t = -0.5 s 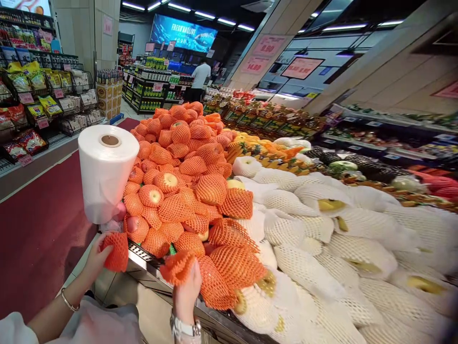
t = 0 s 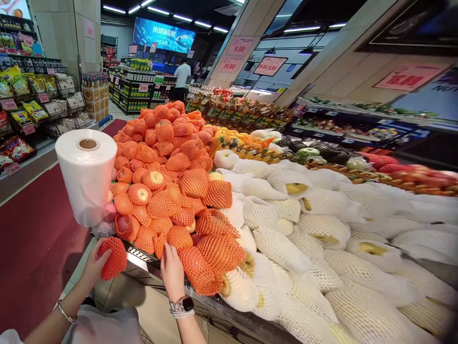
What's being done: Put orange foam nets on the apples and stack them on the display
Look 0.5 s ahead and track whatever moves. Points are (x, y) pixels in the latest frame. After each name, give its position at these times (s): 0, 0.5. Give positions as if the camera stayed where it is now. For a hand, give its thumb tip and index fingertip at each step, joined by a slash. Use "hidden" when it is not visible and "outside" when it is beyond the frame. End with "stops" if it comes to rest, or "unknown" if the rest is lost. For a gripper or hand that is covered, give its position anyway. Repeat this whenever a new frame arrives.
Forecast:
orange foam net: (112, 257) (136, 250)
left hand: (114, 248)/(113, 246) (133, 240)/(132, 241)
right hand: (164, 255)/(160, 243) (154, 264)/(148, 262)

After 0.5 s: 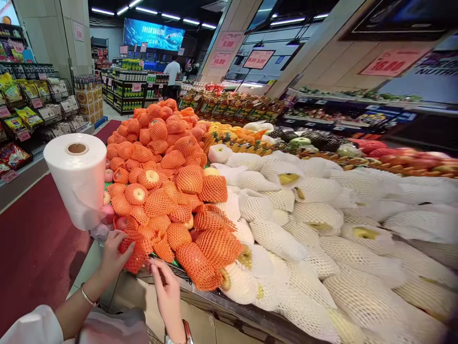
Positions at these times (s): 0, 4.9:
right hand: (153, 263)/(147, 261) (146, 252)/(133, 258)

